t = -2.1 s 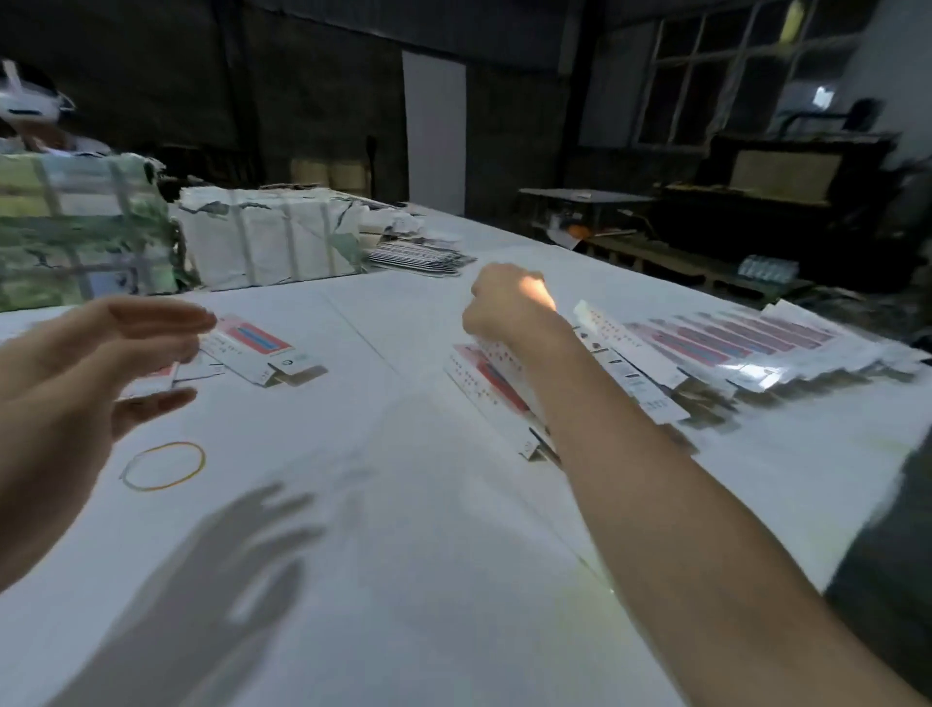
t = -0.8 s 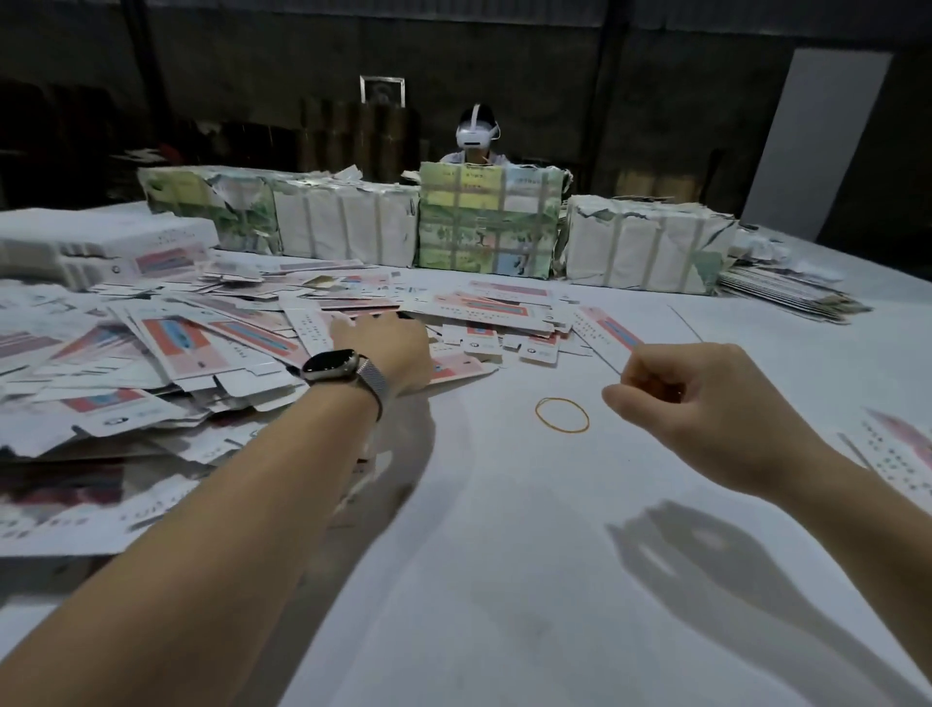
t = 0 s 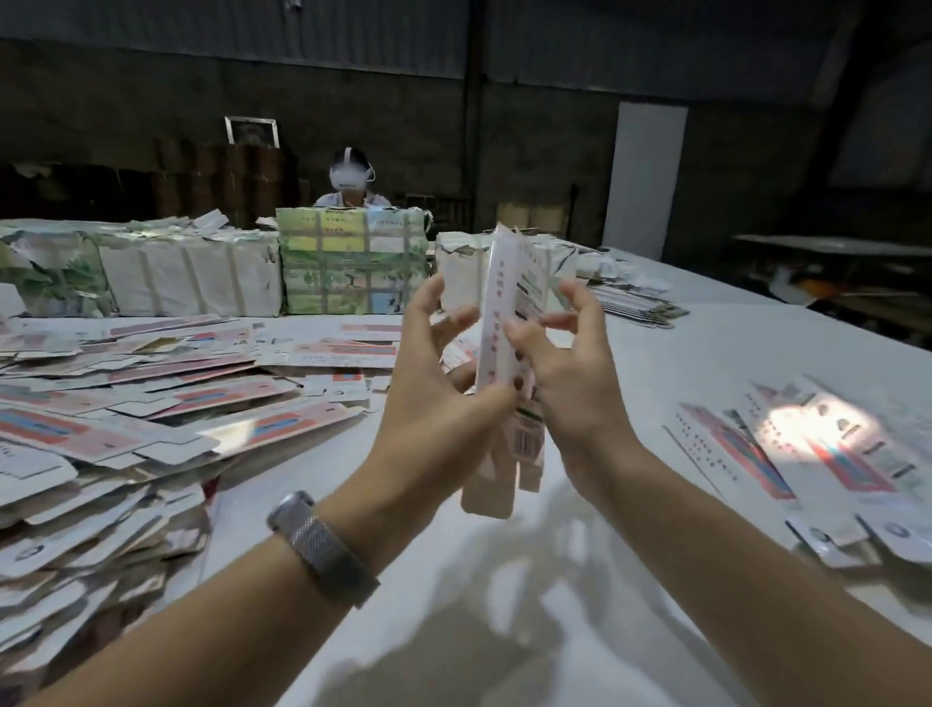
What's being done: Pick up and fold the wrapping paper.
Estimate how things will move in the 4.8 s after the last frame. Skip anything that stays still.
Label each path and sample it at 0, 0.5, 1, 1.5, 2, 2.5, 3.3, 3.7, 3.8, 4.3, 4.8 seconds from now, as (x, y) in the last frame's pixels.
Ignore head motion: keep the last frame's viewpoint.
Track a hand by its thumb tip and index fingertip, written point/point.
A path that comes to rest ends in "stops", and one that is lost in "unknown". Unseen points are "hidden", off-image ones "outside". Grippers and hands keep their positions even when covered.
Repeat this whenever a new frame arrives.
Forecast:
red and white toothbrush carton: (510, 372) (488, 396) (502, 418) (497, 416) (496, 441) (500, 447) (507, 466) (501, 481) (499, 485) (504, 480) (498, 487)
left hand: (515, 381)/(472, 273) (500, 341)/(545, 326) (524, 379)/(506, 322) (509, 353)/(428, 261) (492, 360)/(444, 260) (480, 364)/(476, 282) (482, 326)/(472, 266) (484, 331)/(497, 316) (490, 323)/(500, 321) (497, 323)/(506, 297) (495, 325)/(508, 288)
right hand: (509, 314)/(552, 274) (465, 320)/(491, 272) (520, 299)/(543, 229) (500, 319)/(512, 254) (479, 342)/(505, 252) (513, 315)/(497, 285) (522, 316)/(530, 266) (510, 315)/(504, 328) (503, 322)/(506, 332) (513, 316)/(488, 310) (523, 315)/(492, 312)

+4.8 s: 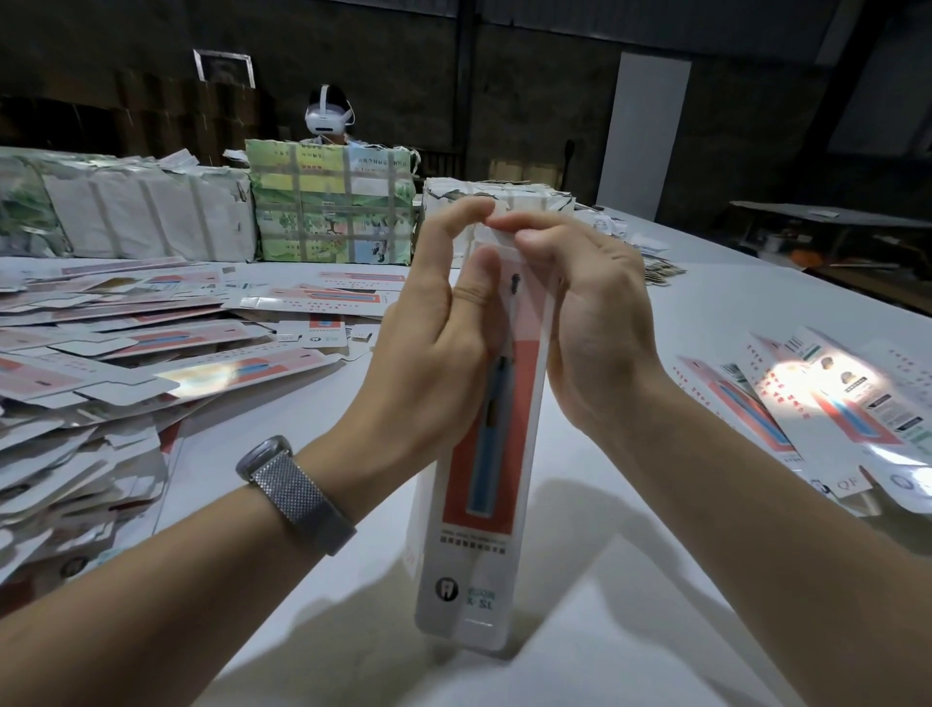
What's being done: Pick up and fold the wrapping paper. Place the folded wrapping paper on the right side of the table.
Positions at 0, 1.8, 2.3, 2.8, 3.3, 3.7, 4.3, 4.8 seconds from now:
red and white toothbrush carton: (488, 430) (868, 379) stops
red and white toothbrush carton: hidden hidden (81, 371) (426, 328) (491, 361) (485, 352) (488, 359) (494, 384)
left hand: (489, 243)/(504, 204) (412, 338)/(422, 330) (247, 390)/(233, 380) (464, 290)/(490, 304) (502, 269)/(562, 267) (456, 237)/(519, 253) (493, 238)/(484, 244) (485, 252)/(471, 192)
right hand: (520, 240)/(486, 232) (522, 300)/(523, 302) (430, 395)/(430, 399) (490, 262)/(495, 230) (496, 234)/(503, 188) (482, 221)/(468, 170) (534, 217)/(534, 133) (523, 224)/(498, 190)

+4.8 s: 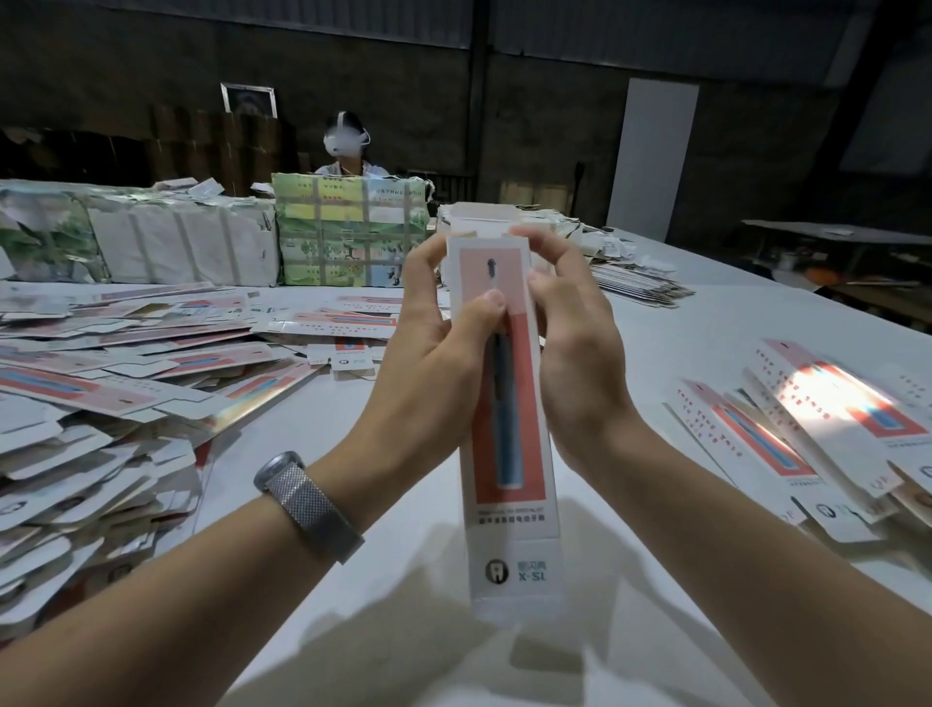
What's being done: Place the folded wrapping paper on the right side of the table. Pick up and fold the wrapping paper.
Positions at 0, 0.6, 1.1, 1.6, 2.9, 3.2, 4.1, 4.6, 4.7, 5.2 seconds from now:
red and white toothbrush carton: (502, 408) (510, 428) (508, 448) (503, 456) (489, 472) (489, 462) (709, 410) (841, 419) (808, 432) (808, 432)
left hand: (494, 290)/(481, 235) (490, 281)/(493, 270) (487, 291)/(503, 259) (496, 296)/(513, 239) (498, 309)/(515, 262) (477, 280)/(490, 257) (525, 265)/(537, 243) (422, 374)/(416, 354) (367, 385)/(361, 360) (234, 419)/(233, 411)
right hand: (528, 263)/(505, 234) (518, 270)/(513, 271) (526, 273)/(511, 262) (524, 270)/(498, 262) (513, 274)/(515, 294) (503, 269)/(489, 268) (549, 301)/(555, 300) (688, 356)/(675, 337) (658, 345)/(638, 330) (546, 372)/(526, 366)

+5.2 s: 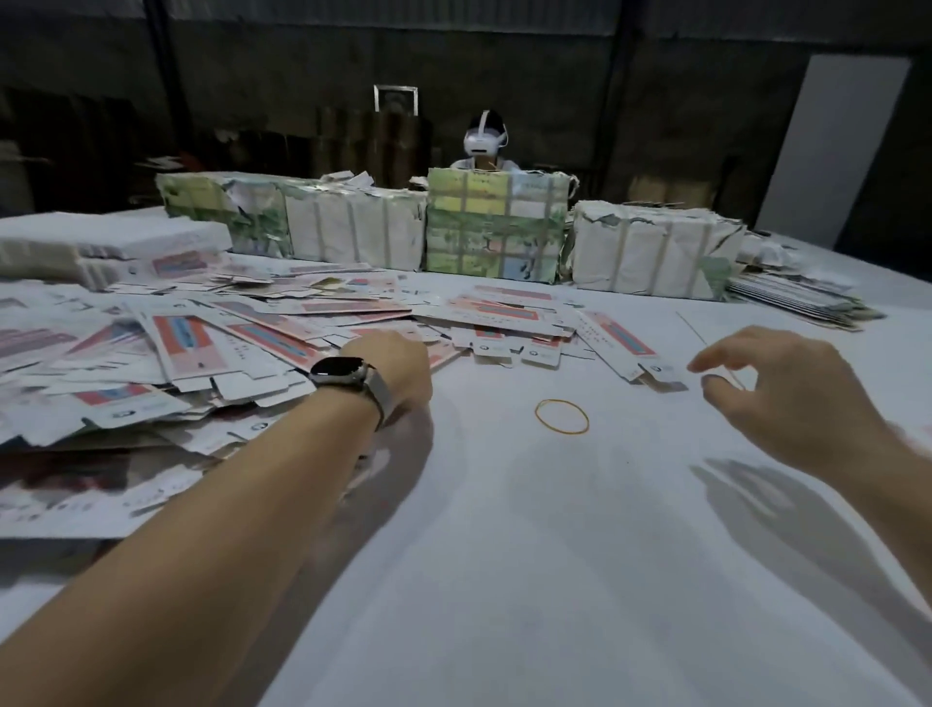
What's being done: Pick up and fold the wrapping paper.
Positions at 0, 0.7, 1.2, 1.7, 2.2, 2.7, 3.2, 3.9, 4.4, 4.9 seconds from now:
red and white toothbrush carton: hidden (631, 363) (664, 377) (633, 387) (663, 406) (656, 412) (661, 413) (675, 430) (670, 414) (687, 401)
left hand: (398, 385)/(397, 378) (636, 185)/(705, 158) (666, 248)/(759, 275) (652, 241)/(743, 286) (675, 274)/(696, 262) (655, 246)/(773, 307) (674, 250)/(765, 368) (694, 254)/(757, 264) (686, 262)/(682, 271) (709, 251)/(703, 189)
right hand: (709, 385)/(687, 375) (621, 359)/(662, 242) (667, 295)/(710, 227) (677, 264)/(689, 191) (719, 266)/(707, 215) (670, 269)/(701, 284) (722, 234)/(688, 292) (700, 254)/(694, 202) (717, 262)/(750, 160) (744, 258)/(750, 170)

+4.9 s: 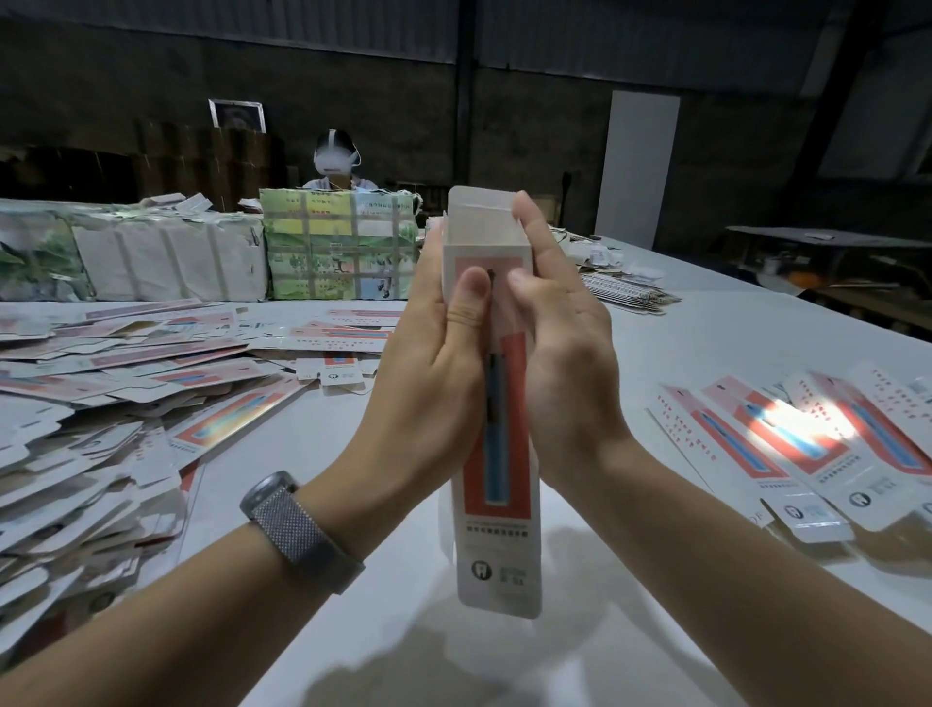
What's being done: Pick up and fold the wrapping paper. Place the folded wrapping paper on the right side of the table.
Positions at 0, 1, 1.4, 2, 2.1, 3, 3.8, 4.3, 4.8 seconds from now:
red and white toothbrush carton: (492, 408) (489, 438) (495, 463) (459, 481) (462, 477) (468, 480) (508, 436) (915, 418) (794, 426)
left hand: (481, 265)/(477, 206) (475, 278)/(485, 250) (475, 279)/(492, 277) (481, 263)/(489, 286) (505, 274)/(496, 276) (497, 263)/(483, 272) (464, 256)/(474, 267) unknown
right hand: (514, 269)/(510, 188) (512, 288)/(528, 226) (509, 278)/(489, 281) (483, 286)/(459, 281) (493, 289)/(466, 277) (514, 272)/(479, 290) (458, 312)/(500, 224) (765, 370)/(786, 354) (543, 323)/(543, 334)

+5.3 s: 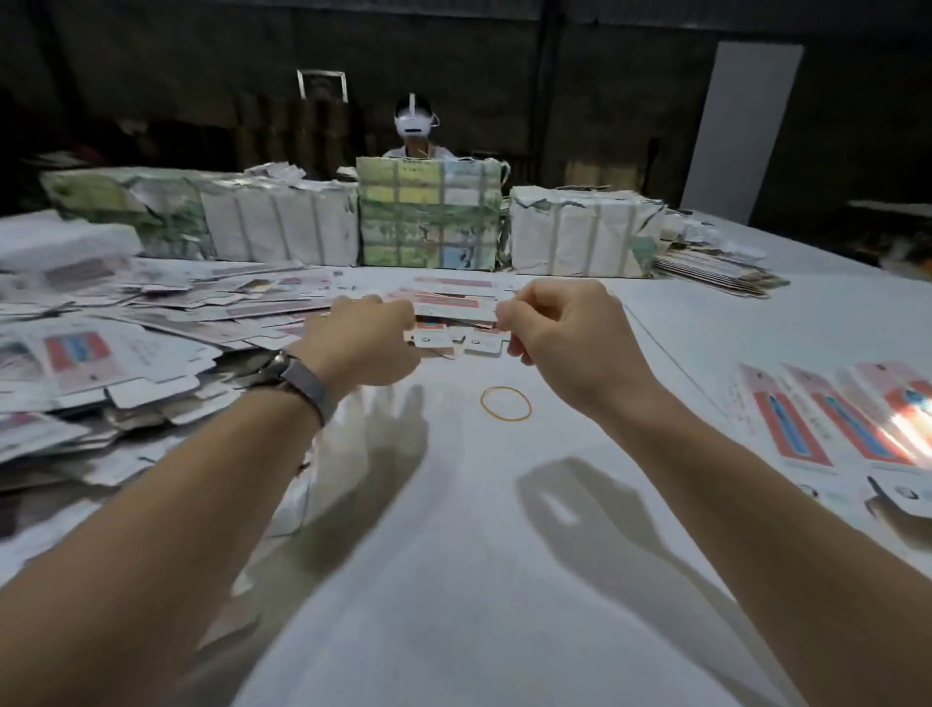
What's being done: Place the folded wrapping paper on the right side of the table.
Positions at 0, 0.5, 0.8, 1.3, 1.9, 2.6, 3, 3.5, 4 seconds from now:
red and white toothbrush carton: hidden (206, 341) (301, 337) (533, 327) (526, 364) (563, 416) (574, 403) (575, 418) (561, 380)
left hand: (400, 352)/(392, 332) (306, 358)/(314, 354) (364, 221)/(400, 205) (506, 152)/(522, 124) (542, 232)/(590, 252) (563, 263)/(606, 266) (564, 270)/(662, 351) (572, 269)/(645, 348) (574, 260)/(529, 245)
right hand: (504, 311)/(501, 340) (503, 335)/(504, 363) (523, 310)/(524, 295) (529, 281)/(553, 179) (579, 239)/(560, 202) (567, 250)/(592, 276) (591, 221)/(608, 280) (598, 211)/(590, 238) (588, 249)/(595, 184)

